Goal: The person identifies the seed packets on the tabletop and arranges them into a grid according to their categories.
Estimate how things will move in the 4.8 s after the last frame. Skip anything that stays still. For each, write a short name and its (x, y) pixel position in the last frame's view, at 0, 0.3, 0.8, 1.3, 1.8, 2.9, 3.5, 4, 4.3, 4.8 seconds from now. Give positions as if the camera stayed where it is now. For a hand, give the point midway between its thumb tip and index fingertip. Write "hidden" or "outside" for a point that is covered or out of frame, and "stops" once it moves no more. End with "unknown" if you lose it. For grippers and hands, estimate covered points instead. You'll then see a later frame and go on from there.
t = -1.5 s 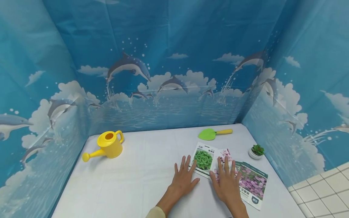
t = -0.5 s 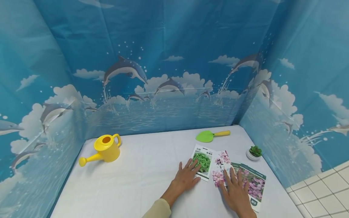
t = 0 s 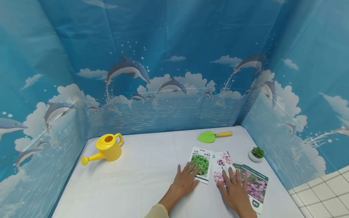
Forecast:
seed packet with green leaves: (200, 165) (197, 166) (193, 169) (188, 172) (183, 176) (172, 188) (170, 192) (169, 194) stops
white seed packet with pink blossoms: (224, 169) (224, 169) (224, 169) (224, 169) (224, 169) (219, 169) (217, 172) (213, 174) (210, 176) (205, 179)
left hand: (204, 174) (202, 175) (197, 178) (193, 182) (189, 186) (179, 199) (176, 203) (176, 206) stops
right hand: (226, 177) (225, 176) (225, 175) (224, 175) (223, 174) (219, 175) (216, 177) (213, 180) (210, 182) (204, 186)

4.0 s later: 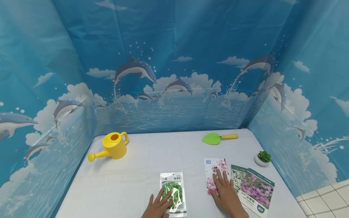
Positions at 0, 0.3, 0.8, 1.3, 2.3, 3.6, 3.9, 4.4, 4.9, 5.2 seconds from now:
white seed packet with pink blossoms: (218, 176) (214, 178) (209, 181) (203, 185) (199, 191) stops
left hand: (179, 206) (178, 206) (178, 207) (178, 207) (178, 211) (184, 204) (198, 195) (230, 196) (243, 201) (242, 202)
right hand: (217, 182) (214, 184) (208, 188) (202, 193) (197, 199) (198, 199) (209, 195) (243, 189) (253, 193) (253, 194)

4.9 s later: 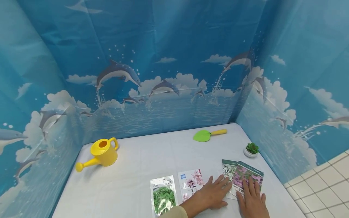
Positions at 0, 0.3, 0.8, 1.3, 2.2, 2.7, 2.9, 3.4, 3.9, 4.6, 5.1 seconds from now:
seed packet with white flowers: (232, 179) (232, 179) (232, 179) (227, 174) (217, 163) (214, 158) (212, 158) (205, 157) (201, 155) (193, 154) (190, 156)
left hand: (236, 194) (235, 196) (232, 191) (221, 179) (210, 162) (210, 163) (209, 161) (203, 156) (200, 153) (190, 154) (186, 157)

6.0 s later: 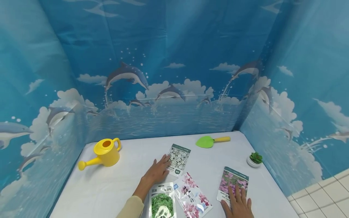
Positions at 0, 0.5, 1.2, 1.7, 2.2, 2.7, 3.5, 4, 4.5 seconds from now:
seed packet with white flowers: (178, 159) (168, 161) (161, 162) stops
seed packet with purple flowers: (233, 187) (228, 183) (217, 179) (208, 174) (196, 168) (192, 164) (185, 159) stops
left hand: (175, 166) (169, 166) (165, 169) unknown
right hand: (229, 194) (224, 191) (216, 187) (208, 182) (198, 175) unknown

